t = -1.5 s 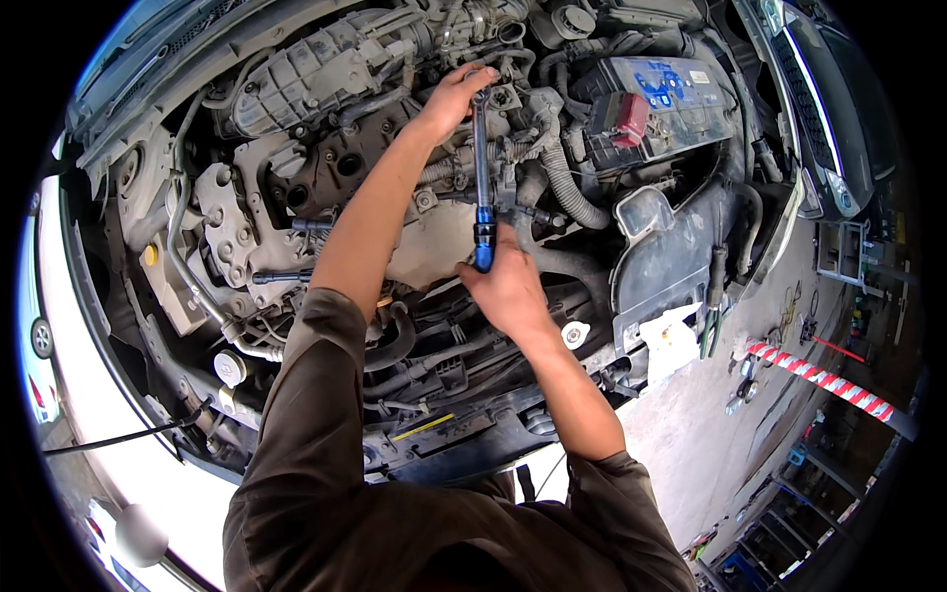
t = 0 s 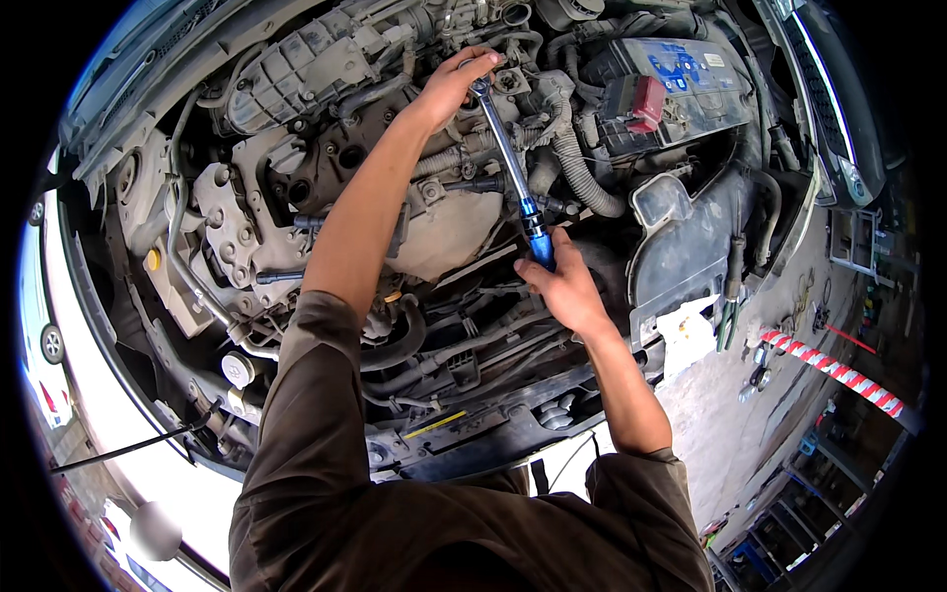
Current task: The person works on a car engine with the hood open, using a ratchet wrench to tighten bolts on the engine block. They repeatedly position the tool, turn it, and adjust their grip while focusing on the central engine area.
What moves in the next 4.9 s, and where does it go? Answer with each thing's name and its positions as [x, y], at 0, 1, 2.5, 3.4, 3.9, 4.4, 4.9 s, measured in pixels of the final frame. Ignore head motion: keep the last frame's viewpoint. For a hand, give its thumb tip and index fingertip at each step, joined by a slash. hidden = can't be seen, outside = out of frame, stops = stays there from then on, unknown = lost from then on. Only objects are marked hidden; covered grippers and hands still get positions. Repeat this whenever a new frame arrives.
chrome torque wrench with blue handle: [513, 170] [570, 137] [466, 173] [588, 114] [560, 137] [530, 168] [500, 183]
right hand: [518, 263]/[535, 255] [630, 203]/[640, 179] [437, 272]/[456, 243] [656, 162]/[667, 143] [611, 198]/[625, 188] [547, 248]/[571, 226] [479, 288]/[524, 233]

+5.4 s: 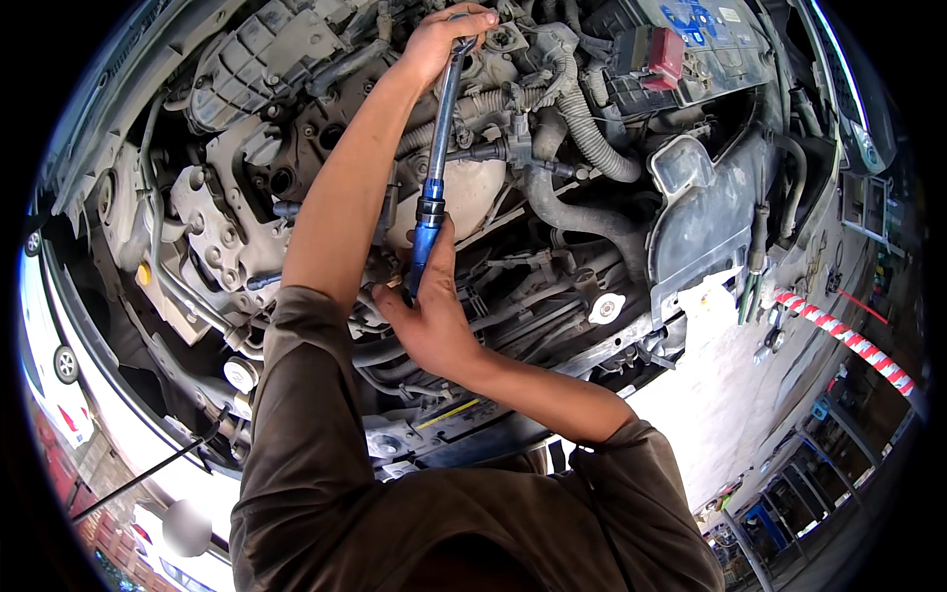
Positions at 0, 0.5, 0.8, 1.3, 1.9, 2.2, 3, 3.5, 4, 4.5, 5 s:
chrome torque wrench with blue handle: [436, 163] [591, 84] [590, 81] [569, 96] [572, 98] [555, 115] [564, 111] [587, 87] [564, 110] [524, 134] [510, 142]
left hand: [476, 25]/[486, 22] [491, 9]/[500, 33] [484, 15]/[494, 24] [487, 2]/[496, 8] [480, 1]/[496, 4] [483, 9]/[502, 10] [481, 2]/[489, 18] outside/[491, 4] [481, 3]/[483, 18] [487, 11]/[491, 19] [487, 7]/[493, 17]
right hand: [384, 289]/[445, 219] [664, 144]/[670, 120] [663, 141]/[667, 118] [607, 153]/[629, 143] [600, 132]/[606, 159] [577, 165]/[579, 190] [610, 186]/[621, 155] [634, 146]/[652, 125] [590, 175]/[617, 177] [505, 223]/[562, 179] [521, 236]/[544, 176]

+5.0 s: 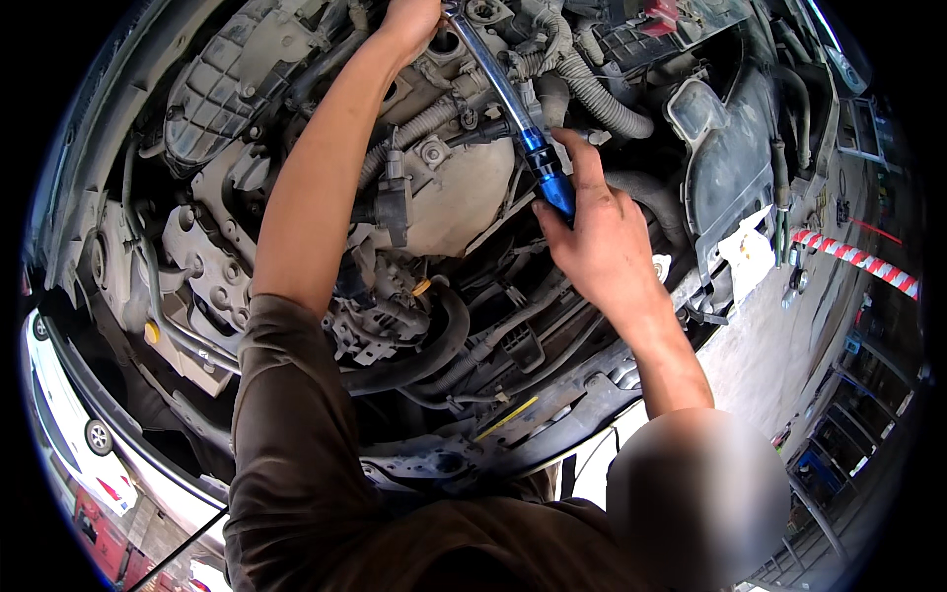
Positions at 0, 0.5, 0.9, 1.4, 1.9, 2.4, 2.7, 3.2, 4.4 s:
chrome torque wrench with blue handle: [518, 112] [577, 63] [566, 71] [558, 91] [546, 107] [559, 80] [581, 85] [534, 142] [505, 94]
left hand: outside outside/[463, 2] outside/[456, 2] outside outside outside outside outside [361, 12]/[372, 20]
right hand: [552, 209]/[565, 139] [644, 126]/[650, 98] [633, 139]/[653, 128] [602, 160]/[635, 163] [567, 179]/[604, 187] [601, 146]/[614, 113] [631, 178]/[650, 135] [603, 244]/[626, 184] [581, 155]/[581, 111]

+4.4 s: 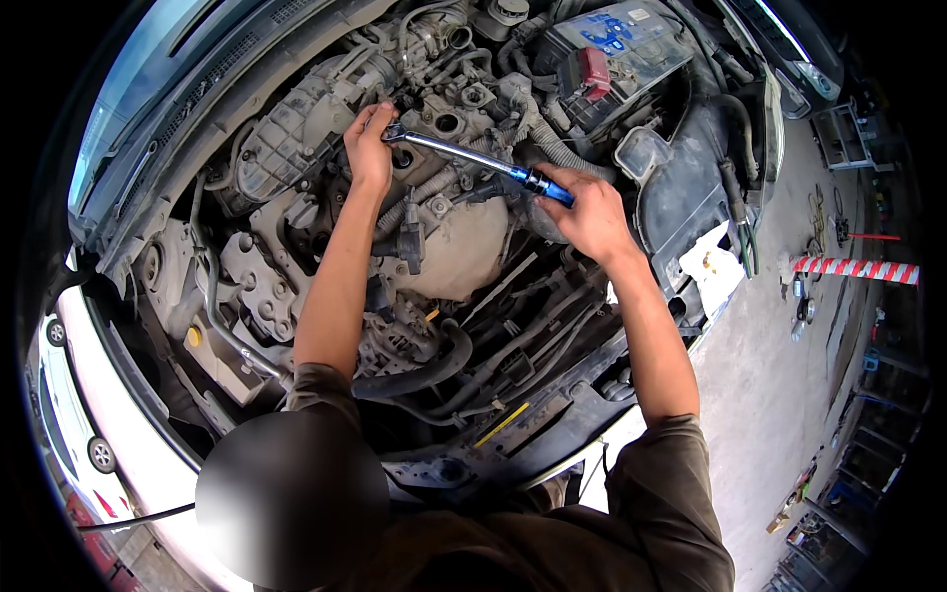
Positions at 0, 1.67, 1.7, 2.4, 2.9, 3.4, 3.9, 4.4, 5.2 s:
chrome torque wrench with blue handle: [488, 161] [499, 150] [495, 162] [445, 231] [440, 227] [444, 223] [445, 225] [451, 222] [493, 176]
left hand: [387, 102]/[395, 107] [417, 118]/[422, 125] [417, 120]/[421, 126] [422, 119]/[424, 120] [416, 121]/[417, 126] [417, 118]/[416, 122] [416, 117]/[422, 130] [409, 115]/[420, 136] [397, 114]/[419, 131]
right hand: [545, 202]/[542, 168] [561, 183]/[553, 156] [559, 191]/[551, 165] [446, 291]/[461, 263] [435, 275]/[453, 263] [438, 263]/[456, 236] [452, 270]/[464, 242] [460, 261]/[470, 227] [482, 181]/[494, 163]

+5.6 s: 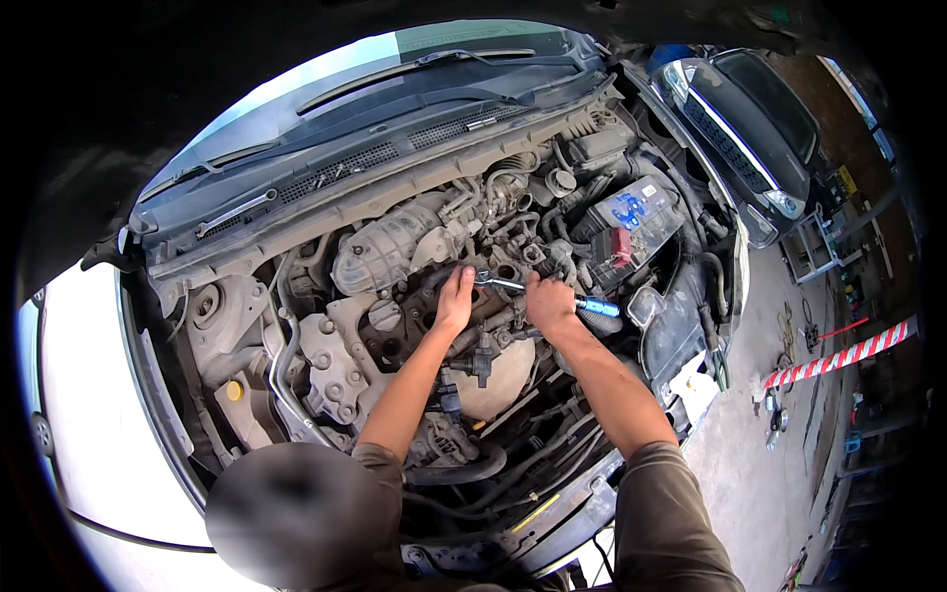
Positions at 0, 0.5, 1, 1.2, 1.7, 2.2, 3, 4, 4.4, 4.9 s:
chrome torque wrench with blue handle: [545, 293] [500, 338] [512, 334] [552, 281] [520, 315] [543, 274] [514, 344] [538, 279] [540, 304] [436, 341]
left hand: [470, 267]/[471, 271] [463, 289]/[461, 283] [466, 290]/[467, 282] [489, 294]/[490, 291] [469, 287]/[476, 286] [476, 264]/[479, 279] [481, 256]/[489, 253] [482, 264]/[484, 267] [476, 256]/[479, 261] [484, 258]/[487, 259]
right hand: [536, 294]/[538, 283] [500, 345]/[501, 331] [507, 338]/[509, 316] [542, 283]/[541, 270] [505, 310]/[512, 310] [529, 281]/[540, 269] [523, 372]/[521, 371] [582, 289]/[588, 273] [581, 332]/[586, 324] [393, 415]/[421, 382]

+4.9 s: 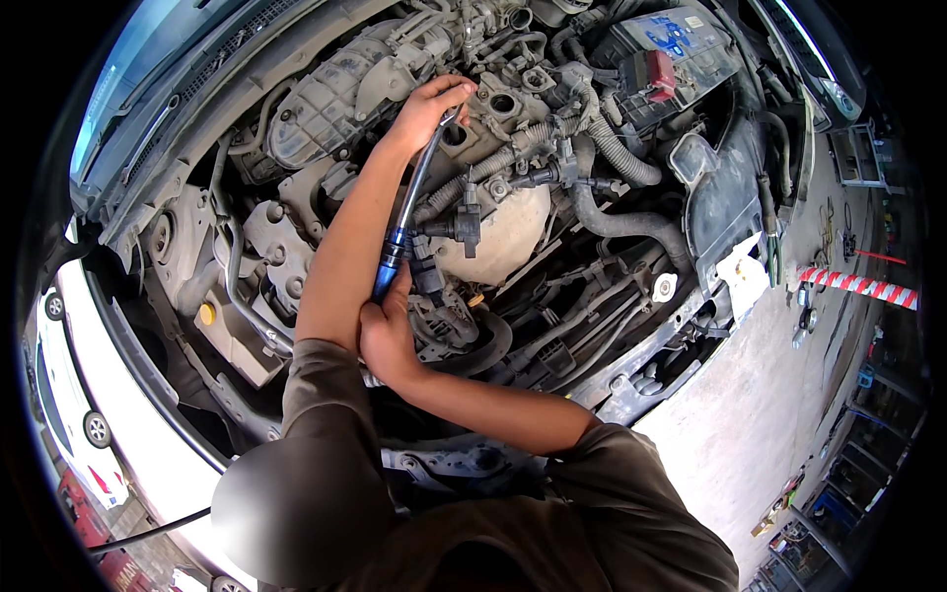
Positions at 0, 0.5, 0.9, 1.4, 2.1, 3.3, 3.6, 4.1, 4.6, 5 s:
chrome torque wrench with blue handle: [410, 201] [546, 115] [556, 131] [453, 221] [553, 99] [475, 214] [460, 215] [445, 221] [444, 225] [500, 205]
left hand: [468, 87]/[475, 89] [449, 85]/[462, 102] [465, 81]/[475, 93] [464, 86]/[477, 96] [461, 90]/[467, 100] [462, 87]/[474, 81] [462, 87]/[474, 82] [465, 89]/[473, 81] [468, 92]/[478, 90] [452, 86]/[467, 101]
right hand: [362, 306]/[398, 256] [623, 140]/[624, 116] [620, 169]/[621, 148] [437, 333]/[455, 279] [628, 114]/[628, 89] [472, 272]/[473, 279] [450, 277]/[448, 277] [430, 278]/[425, 273] [423, 279]/[423, 275] [504, 269]/[507, 259]

